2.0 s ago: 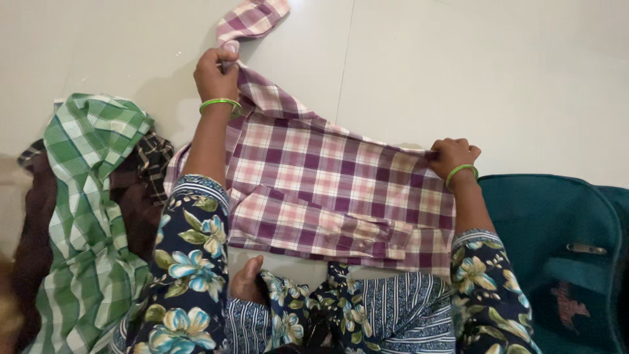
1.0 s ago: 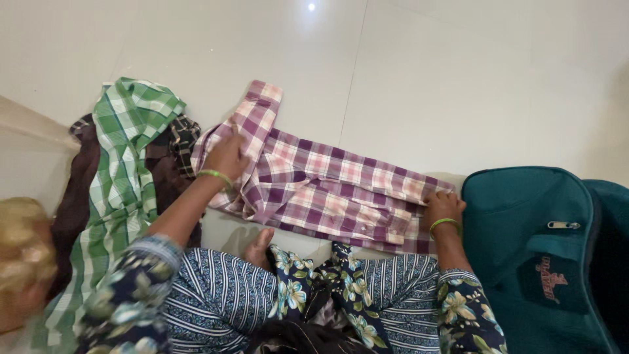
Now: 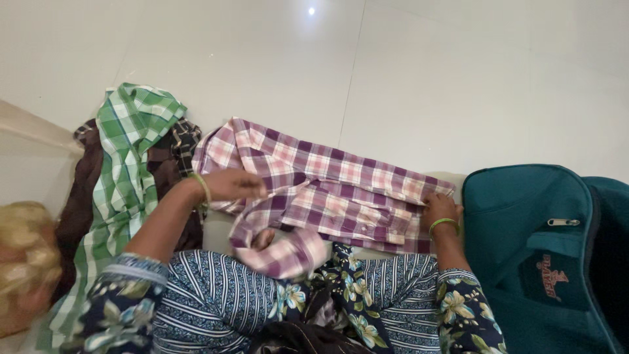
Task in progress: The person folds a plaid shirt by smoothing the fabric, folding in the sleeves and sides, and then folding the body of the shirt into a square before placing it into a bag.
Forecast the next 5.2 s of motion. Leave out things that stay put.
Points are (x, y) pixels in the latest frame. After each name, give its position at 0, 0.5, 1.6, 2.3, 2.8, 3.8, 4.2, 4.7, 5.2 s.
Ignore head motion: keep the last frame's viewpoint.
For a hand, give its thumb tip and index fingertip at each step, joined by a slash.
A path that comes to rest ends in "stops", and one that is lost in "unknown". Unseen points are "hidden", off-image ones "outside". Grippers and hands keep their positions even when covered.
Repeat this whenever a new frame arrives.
left hand: (258, 190)/(260, 191) (240, 136)/(228, 124) (259, 121)/(257, 115) (268, 146)/(266, 122) (278, 146)/(271, 124) (262, 142)/(243, 118) (312, 175)/(306, 147) (257, 152)/(244, 127) (295, 191)/(288, 165)
right hand: (427, 209)/(426, 201) (426, 214)/(424, 205) (416, 193)/(415, 186) (395, 188)/(407, 168) (391, 179)/(399, 167) (400, 185)/(421, 171) (346, 196)/(356, 166) (416, 199)/(439, 183) (353, 210)/(365, 183)

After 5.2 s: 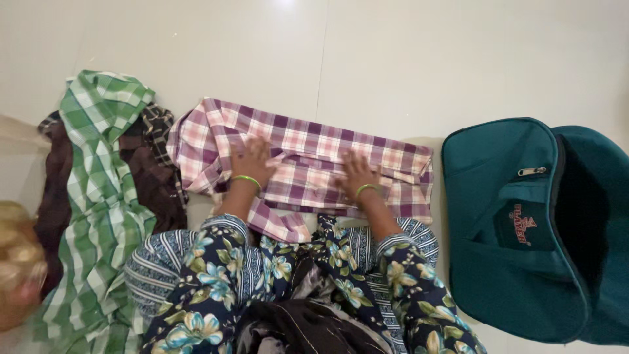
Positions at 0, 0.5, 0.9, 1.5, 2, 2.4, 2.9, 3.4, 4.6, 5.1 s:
purple and pink plaid shirt: (300, 165) (302, 171) (305, 168) (306, 168) (306, 176) (303, 184) (290, 203) (293, 202) (301, 168) (302, 165)
left hand: (276, 165)/(267, 140) (260, 169)/(241, 153) (296, 232)/(288, 215) (297, 200)/(294, 195) (295, 177)/(297, 175) (317, 226)/(320, 219) (316, 270)/(319, 255) (319, 283)/(325, 263) (254, 147)/(240, 127) (235, 135)/(236, 124)
right hand: (335, 178)/(345, 152) (337, 195)/(340, 183) (306, 233)/(302, 216) (323, 208)/(319, 193) (326, 211)/(324, 199) (339, 246)/(364, 209) (340, 274)/(335, 257) (341, 286)/(335, 270) (342, 286)/(340, 273) (466, 164)/(471, 161)

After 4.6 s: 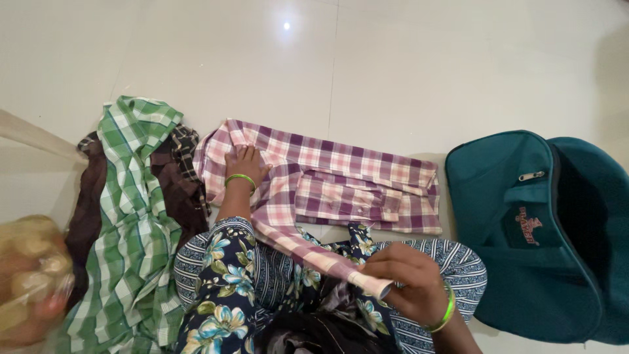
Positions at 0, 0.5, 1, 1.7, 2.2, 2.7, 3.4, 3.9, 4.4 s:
left hand: (269, 165)/(256, 147) (252, 154)/(252, 144) (275, 159)/(272, 146) (262, 135)/(261, 134) (261, 135)/(259, 133) (255, 124)/(250, 112) (288, 161)/(283, 139) (273, 142)/(255, 119) (292, 161)/(282, 137)
right hand: (369, 281)/(366, 268) (470, 172)/(475, 169) (441, 178)/(442, 174) (437, 168)/(437, 165) (425, 171)/(434, 166) (393, 168)/(400, 157) (357, 185)/(369, 161) (352, 181)/(365, 156) (334, 186)/(341, 159)

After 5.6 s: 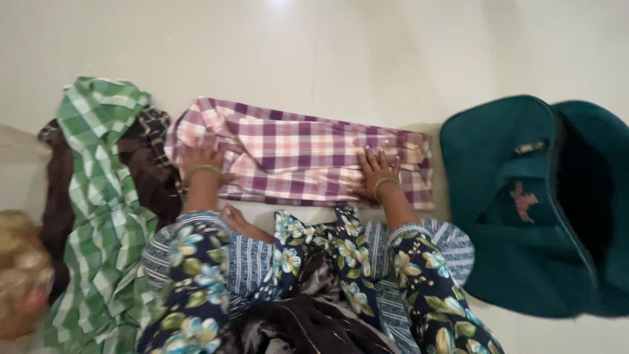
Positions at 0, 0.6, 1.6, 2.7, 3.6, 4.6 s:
purple and pink plaid shirt: (299, 159) (303, 158) (303, 160) (328, 122) (300, 107) (296, 109)
left hand: (238, 176)/(224, 144) (286, 185)/(284, 149) (297, 182)/(259, 160) (335, 164)/(319, 133) (286, 143)/(280, 113) (315, 211)/(308, 180)
right hand: (349, 191)/(359, 151) (336, 207)/(342, 157) (359, 204)/(351, 161) (338, 191)/(364, 156) (304, 177)/(318, 151) (314, 206)/(324, 178)

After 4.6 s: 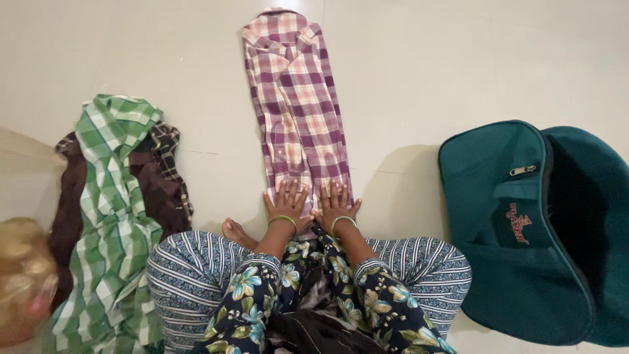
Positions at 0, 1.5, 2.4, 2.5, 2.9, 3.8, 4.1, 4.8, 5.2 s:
purple and pink plaid shirt: (298, 118) (299, 132) (298, 140) (298, 143) (296, 127) (291, 111) stops
left hand: (313, 217)/(307, 187) (293, 214)/(291, 206) (287, 228)/(298, 229) (286, 231)/(299, 231) (281, 197)/(288, 200) (281, 179)/(258, 170) (276, 178)/(263, 177) (270, 170)/(263, 168) (269, 179)/(255, 177)
right hand: (313, 212)/(323, 185) (347, 205)/(361, 190) (345, 225)/(343, 215) (345, 226)/(344, 217) (348, 185)/(346, 186) (321, 182)/(328, 164) (335, 175)/(349, 162) (337, 174)/(344, 173) (338, 175)/(348, 170)

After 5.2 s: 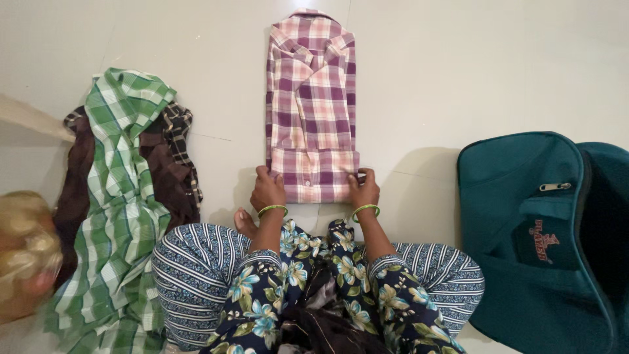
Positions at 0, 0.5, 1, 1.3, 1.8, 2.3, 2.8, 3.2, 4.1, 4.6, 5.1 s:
purple and pink plaid shirt: (312, 110) (309, 109) (307, 106) (306, 108) (308, 108) (318, 132) stops
left hand: (280, 175)/(265, 172) (311, 174)/(300, 165) (305, 170)/(298, 166) (307, 173)/(304, 167) (315, 182)/(309, 159) (316, 185)/(311, 159) (319, 199)/(315, 172) (321, 203)/(317, 177) (321, 204)/(317, 178) (319, 208)/(318, 182) (315, 200)/(316, 177)
right hand: (351, 176)/(361, 171) (320, 182)/(316, 169) (318, 183)/(312, 164) (315, 182)/(310, 161) (319, 185)/(323, 160) (318, 188)/(323, 163) (321, 203)/(326, 177) (322, 207)/(328, 180) (321, 208)/(328, 182) (321, 212)/(329, 186) (318, 206)/(320, 182)

